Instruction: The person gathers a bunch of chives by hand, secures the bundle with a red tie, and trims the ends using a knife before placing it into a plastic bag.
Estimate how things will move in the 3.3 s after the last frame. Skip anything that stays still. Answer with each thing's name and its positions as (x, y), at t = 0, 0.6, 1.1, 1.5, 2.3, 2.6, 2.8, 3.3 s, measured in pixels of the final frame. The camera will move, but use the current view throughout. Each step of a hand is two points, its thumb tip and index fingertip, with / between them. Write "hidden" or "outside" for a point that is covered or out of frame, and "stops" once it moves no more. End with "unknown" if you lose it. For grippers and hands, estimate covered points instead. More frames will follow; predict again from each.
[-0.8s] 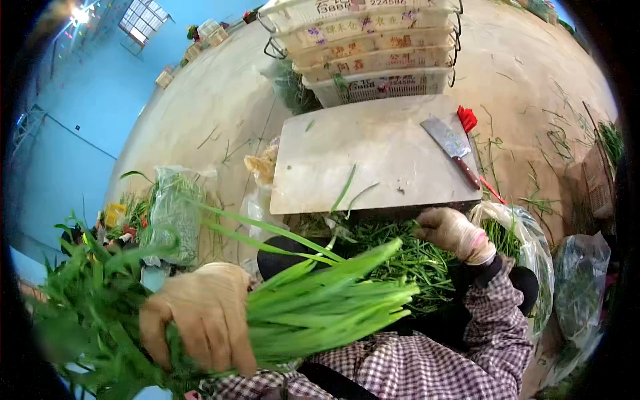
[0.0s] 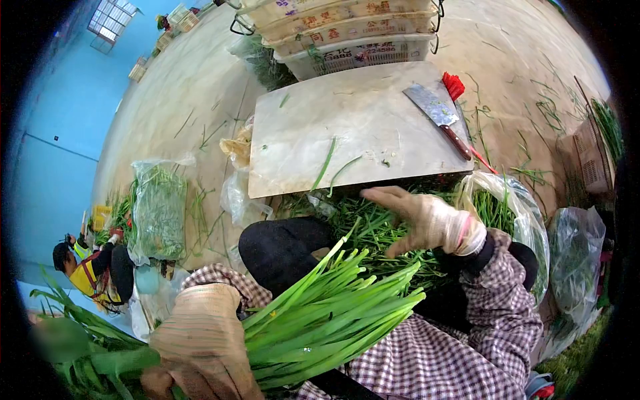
bunch of green chives: (245, 340) (184, 177) (206, 161) (202, 158) (222, 174) (228, 182) (219, 182) (221, 182)
single chive leaf: hidden hidden hidden hidden (303, 195) (336, 211) hidden hidden
left hand: (226, 344)/(266, 357) (111, 181)/(126, 148) (135, 136)/(150, 125) (137, 143)/(155, 134) (163, 165)/(183, 150) (171, 171)/(190, 156) (168, 176)/(184, 162) (167, 177)/(183, 164)
right hand: (397, 254)/(371, 195) (397, 229)/(390, 200) (363, 211)/(359, 203) (354, 221)/(330, 199) (323, 202)/(330, 189) (355, 219)/(363, 215) (422, 255)/(422, 249) (331, 194)/(322, 185)

